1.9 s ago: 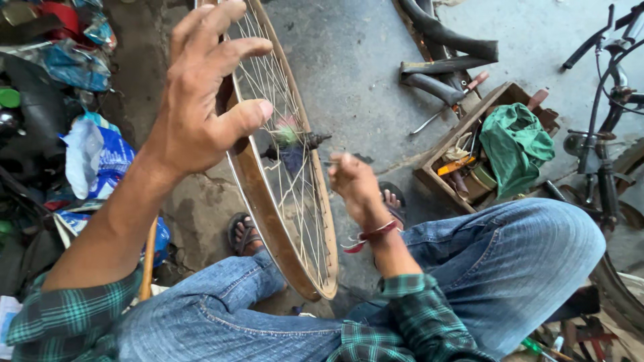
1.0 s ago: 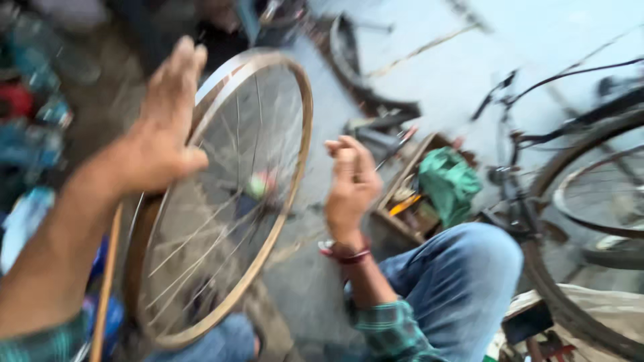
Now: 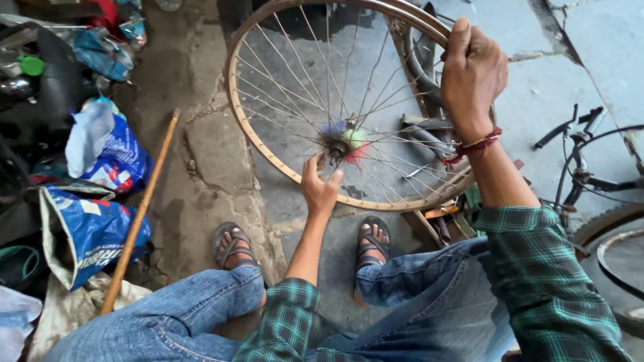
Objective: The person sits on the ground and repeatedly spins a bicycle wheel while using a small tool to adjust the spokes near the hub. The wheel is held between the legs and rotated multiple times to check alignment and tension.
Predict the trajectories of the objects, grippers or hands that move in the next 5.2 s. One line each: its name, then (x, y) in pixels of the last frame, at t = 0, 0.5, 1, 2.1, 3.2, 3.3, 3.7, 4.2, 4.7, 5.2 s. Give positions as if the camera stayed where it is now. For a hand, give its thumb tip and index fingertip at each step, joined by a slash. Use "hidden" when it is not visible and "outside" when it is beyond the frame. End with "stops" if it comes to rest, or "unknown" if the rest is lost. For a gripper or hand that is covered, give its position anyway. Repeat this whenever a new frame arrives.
rusty spoked bicycle wheel: (344, 121) (353, 119) (352, 115) (353, 114) (360, 117) (359, 117) (326, 143) (287, 138) (300, 122) (302, 121)
thin metal pick tool: hidden hidden hidden hidden hidden hidden (452, 74) (361, 124) (333, 142) (330, 142)
left hand: (333, 172)/(321, 158) (340, 163)/(334, 173) (331, 182)/(326, 180) (327, 189)/(314, 175) (262, 150)/(248, 149) (255, 138)/(218, 141) (339, 31)/(308, 42) (316, 48)/outside (317, 55)/(279, 42) (309, 58)/(276, 33)
right hand: (465, 22)/(452, 53) (468, 26)/(454, 49) (464, 26)/(452, 50) (464, 29)/(455, 46) (463, 30)/(460, 59) (461, 30)/(460, 61) (444, 84)/(436, 49) (373, 111)/(359, 117) (340, 136)/(332, 141) (338, 137)/(334, 143)

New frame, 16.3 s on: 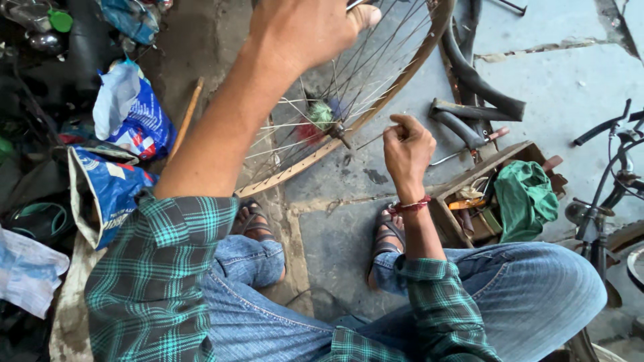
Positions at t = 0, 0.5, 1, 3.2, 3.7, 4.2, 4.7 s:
rusty spoked bicycle wheel: (322, 109) (325, 110) (328, 111) (321, 114) (346, 122) (344, 117) (333, 112)
thin metal pick tool: (372, 140) (363, 133) (357, 163) hidden hidden (342, 213) (357, 168)
right hand: (391, 128)/(394, 117) (374, 129)/(376, 126) (369, 139)/(367, 140) (368, 147)/(365, 146) (355, 148)/(352, 154) (353, 201)/(358, 200) (361, 149)/(362, 149)

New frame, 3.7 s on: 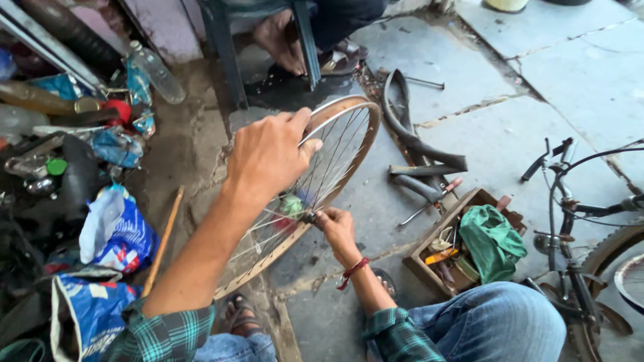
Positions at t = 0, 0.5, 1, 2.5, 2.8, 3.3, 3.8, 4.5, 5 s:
thin metal pick tool: hidden (322, 278) (324, 232) hidden hidden hidden hidden hidden hidden
left hand: (318, 144)/(300, 126) (309, 132)/(291, 115) (305, 126)/(285, 109) (312, 146)/(296, 127) (310, 146)/(294, 126) (314, 144)/(297, 125) (309, 147)/(296, 117) (310, 144)/(296, 117) (312, 142)/(297, 121)
right hand: (318, 214)/(317, 219) (330, 263)/(335, 261) (324, 214)/(325, 214) (317, 226)/(313, 240) (310, 231)/(313, 233) (316, 221)/(310, 240) (309, 225)/(307, 237) (313, 223)/(310, 235) (316, 220)/(316, 239)

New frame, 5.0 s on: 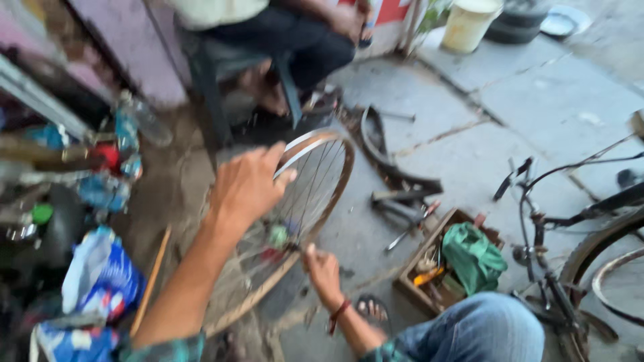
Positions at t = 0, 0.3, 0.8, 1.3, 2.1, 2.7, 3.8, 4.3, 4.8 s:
rusty spoked bicycle wheel: (278, 231) (270, 224) (267, 216) (267, 217) (270, 215) (272, 215) (274, 210) (273, 212) (271, 214)
left hand: (295, 172)/(280, 153) (296, 166)/(277, 149) (293, 156)/(273, 141) (288, 152)/(271, 131) (289, 151)/(268, 136) (289, 152)/(270, 138) (283, 145)/(267, 128) (274, 143)/(257, 122) (272, 141)/(255, 118)
right hand: (307, 246)/(308, 265) (311, 241)/(307, 254) (324, 236)/(322, 235) (314, 231)/(316, 231) (313, 224)/(316, 225) (319, 224)/(321, 226) (341, 231)/(336, 233) (297, 264)/(294, 250) (294, 276)/(291, 259)

